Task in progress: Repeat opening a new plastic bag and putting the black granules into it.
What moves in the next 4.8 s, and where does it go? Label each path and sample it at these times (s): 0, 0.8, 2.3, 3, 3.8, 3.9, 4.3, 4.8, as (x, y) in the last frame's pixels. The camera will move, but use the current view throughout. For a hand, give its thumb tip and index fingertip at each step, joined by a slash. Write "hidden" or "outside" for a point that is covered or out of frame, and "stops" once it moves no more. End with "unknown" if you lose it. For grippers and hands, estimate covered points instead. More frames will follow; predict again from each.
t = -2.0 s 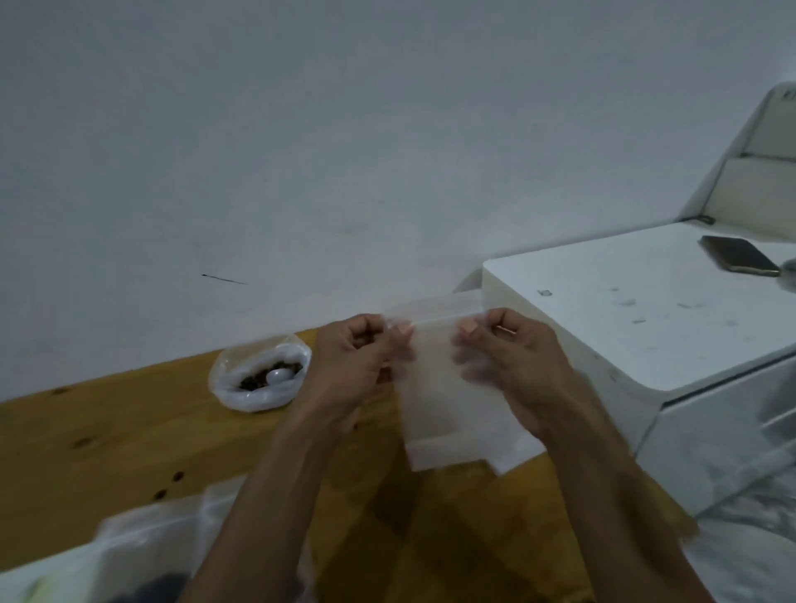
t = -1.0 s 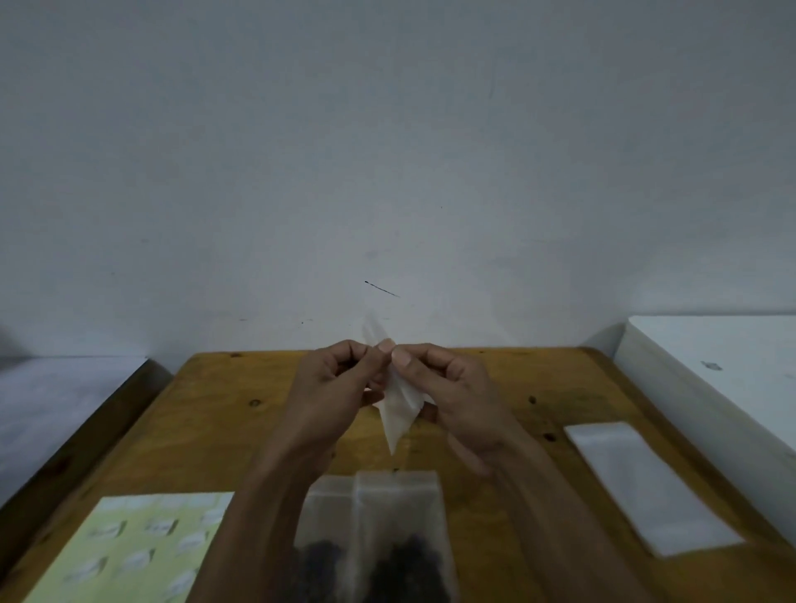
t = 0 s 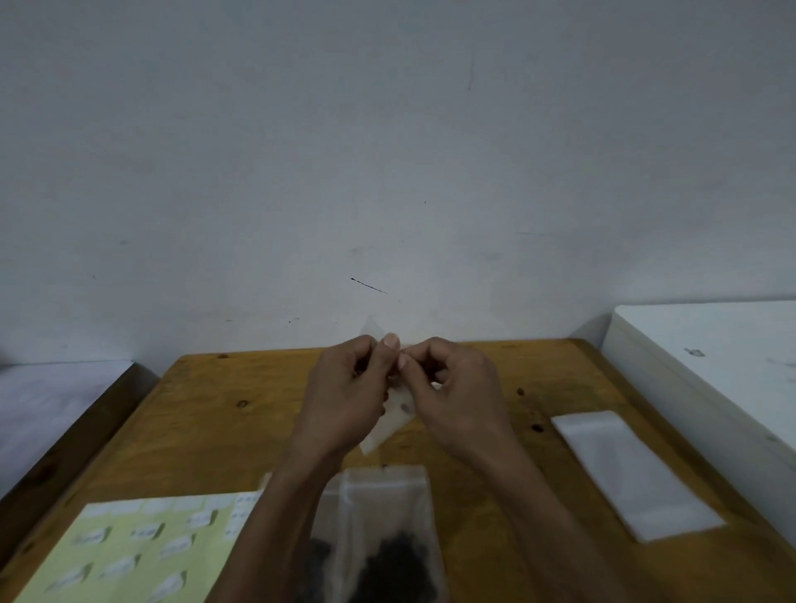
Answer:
translucent zip bag: (388, 398) (373, 411) (340, 390) (362, 397) (361, 404) (362, 403) (361, 401) (359, 395)
metal spoon: (423, 384) (423, 384) (423, 384) (419, 364) (429, 394) (435, 399) (446, 377) (410, 367)
left hand: (394, 331)/(399, 373) (371, 370)/(359, 399) (373, 414)/(351, 351) (388, 430)/(361, 377) (390, 433)/(360, 377) (392, 433)/(360, 376) (394, 427)/(359, 370) (400, 421)/(359, 372)
right hand: (400, 355)/(395, 367) (413, 377)/(391, 369) (434, 379)/(449, 367) (426, 371)/(420, 362) (446, 393)/(429, 390) (446, 397)/(433, 392) (473, 376)/(461, 372) (431, 360)/(417, 362)

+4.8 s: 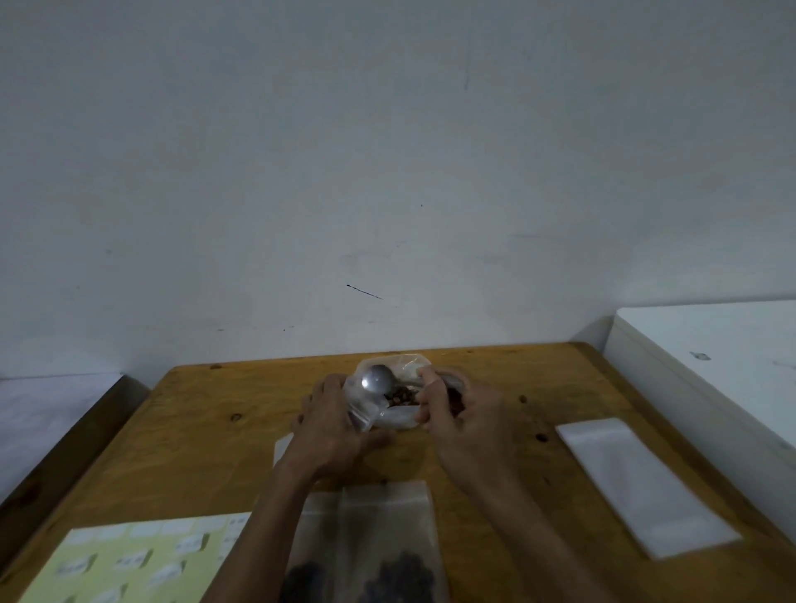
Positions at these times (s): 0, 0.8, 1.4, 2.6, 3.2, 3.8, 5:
translucent zip bag: (357, 408) (353, 412) (353, 413) (343, 408) (317, 392) (353, 439) (347, 485)
metal spoon: (410, 380) (442, 390) (436, 380) (394, 384) (416, 406) stops
left hand: (400, 435)/(357, 384) (392, 436)/(350, 382) (396, 432)/(349, 382) (403, 425)/(345, 381) (354, 394)/(340, 335) (337, 372)/(351, 372) (318, 393)/(333, 408)
right hand: (432, 373)/(417, 374) (467, 386)/(456, 385) (446, 380)/(436, 372) (420, 378)/(405, 378) (420, 385)/(432, 345) (377, 396)/(375, 368) (382, 393)/(382, 400)

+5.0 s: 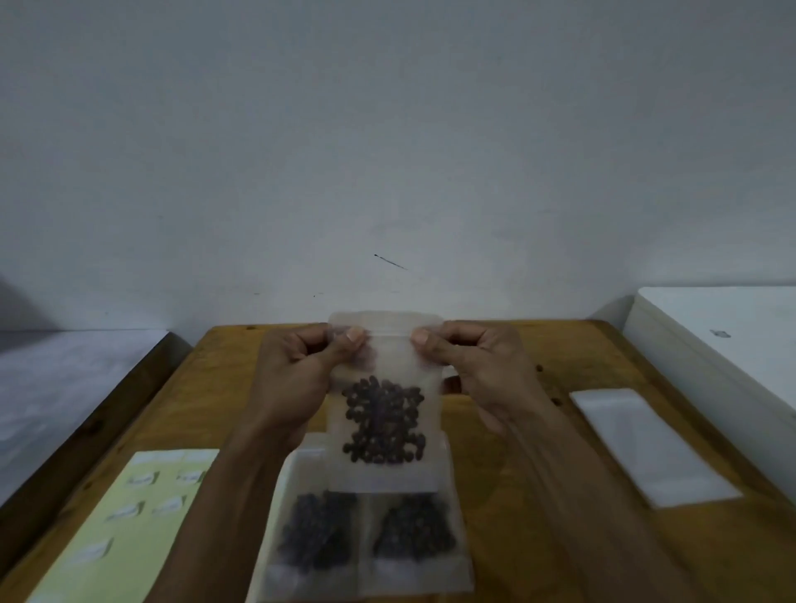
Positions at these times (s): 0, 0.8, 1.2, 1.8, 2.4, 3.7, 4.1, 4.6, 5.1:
translucent zip bag: (384, 403) (323, 519) (339, 486) stops
translucent zip bag: (650, 446) (650, 446) (650, 446) (650, 446) (642, 443) (392, 355) (394, 372) stops
left hand: (358, 332)/(369, 347) (312, 440)/(290, 441) (310, 409)/(289, 400) (544, 380)/(538, 379) (624, 441)/(596, 401) (396, 308)/(394, 337) (394, 318)/(402, 340) (397, 324)/(403, 342) (397, 310)/(405, 346)
right hand: (412, 338)/(412, 345) (349, 441)/(372, 416) (350, 425)/(373, 401) (577, 375)/(583, 375) (632, 421)/(677, 396) (394, 345)/(391, 333) (404, 342)/(391, 333) (404, 346)/(396, 335) (404, 341)/(391, 343)

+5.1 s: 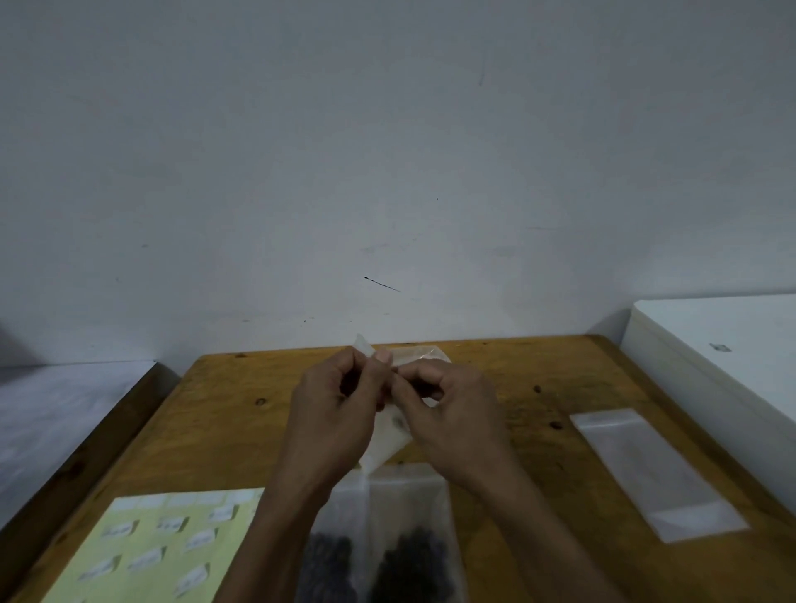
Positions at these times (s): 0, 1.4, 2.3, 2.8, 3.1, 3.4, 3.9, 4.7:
translucent zip bag: (383, 415) (382, 409) (365, 404) (381, 404) (377, 411) (380, 415) (392, 427) (379, 410)
metal spoon: hidden hidden (435, 385) (435, 381) (435, 363) (439, 365) (461, 395) (418, 379)
left hand: (381, 344)/(392, 382) (415, 450)/(400, 360) (401, 435)/(370, 362) (414, 433)/(381, 373) (411, 437)/(381, 387) (413, 445)/(379, 391) (425, 463)/(392, 394) (426, 422)/(384, 374)
right hand: (391, 376)/(377, 378) (400, 416)/(377, 382) (453, 380)/(452, 374) (455, 368)/(451, 382) (448, 349)/(440, 350) (447, 364)/(443, 357) (476, 390)/(464, 395) (442, 358)/(432, 377)

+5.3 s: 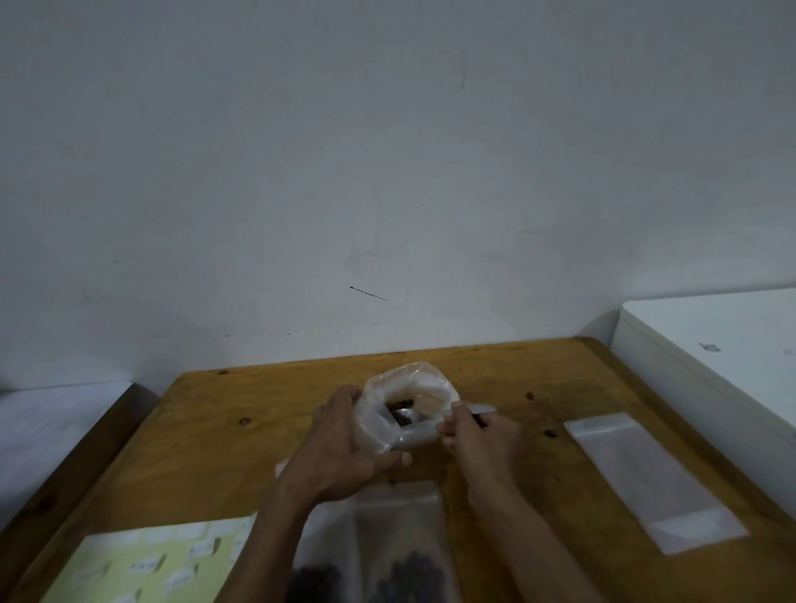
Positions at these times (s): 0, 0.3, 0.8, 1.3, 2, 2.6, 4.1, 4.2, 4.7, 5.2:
translucent zip bag: (368, 429) (359, 426) (355, 420) (368, 428) (360, 422) (330, 413) (362, 443) (358, 443) (356, 479) (413, 566)
metal spoon: (435, 415) (447, 404) (439, 380) (433, 420) (429, 385) (437, 410) hidden hidden hidden hidden
left hand: (409, 460)/(369, 391) (401, 459)/(358, 388) (400, 443)/(351, 381) (409, 459)/(369, 392) (407, 447)/(356, 385) (382, 426)/(321, 369) (340, 384)/(348, 384) (341, 386)/(348, 386) (350, 402)/(351, 402) (373, 463)/(360, 465)
right hand: (456, 407)/(448, 415) (465, 399)/(459, 404) (450, 371)/(440, 370) (450, 417)/(441, 423) (458, 373)/(449, 385) (452, 408)/(446, 398) (376, 396)/(376, 385) (374, 399)/(374, 388) (386, 401)/(380, 402) (426, 457)/(427, 458)

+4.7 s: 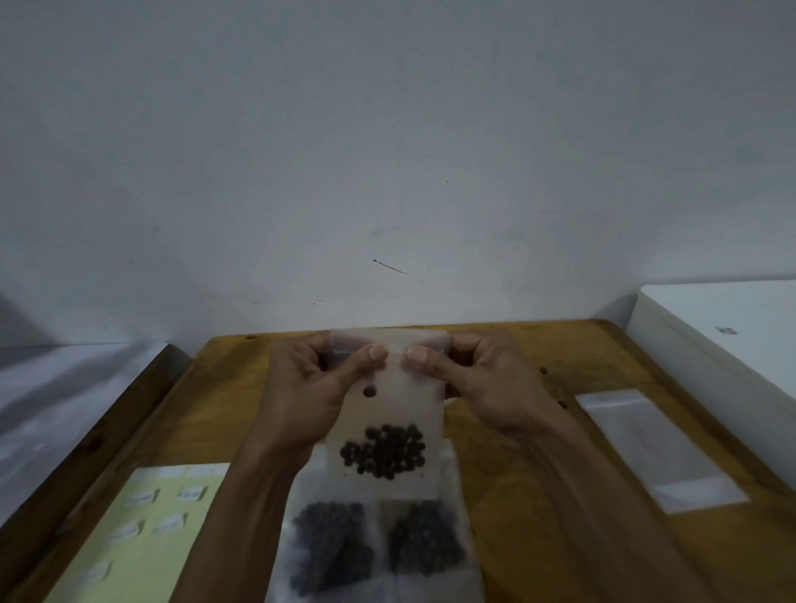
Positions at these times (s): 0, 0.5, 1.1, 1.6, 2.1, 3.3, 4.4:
translucent zip bag: (387, 414) (432, 498) (419, 491) stops
translucent zip bag: (657, 450) (657, 450) (657, 450) (657, 450) (649, 458) (409, 355) (418, 367)
left hand: (382, 349)/(382, 351) (397, 410)/(385, 412) (404, 435)/(386, 407) (614, 408)/(608, 404) (622, 441)/(626, 438) (425, 318)/(410, 343) (409, 337)/(389, 370)
right hand: (413, 353)/(407, 355) (446, 409)/(447, 411) (442, 437)/(451, 420) (638, 405)/(661, 396) (621, 424)/(666, 423) (422, 349)/(425, 347) (440, 335)/(439, 348)

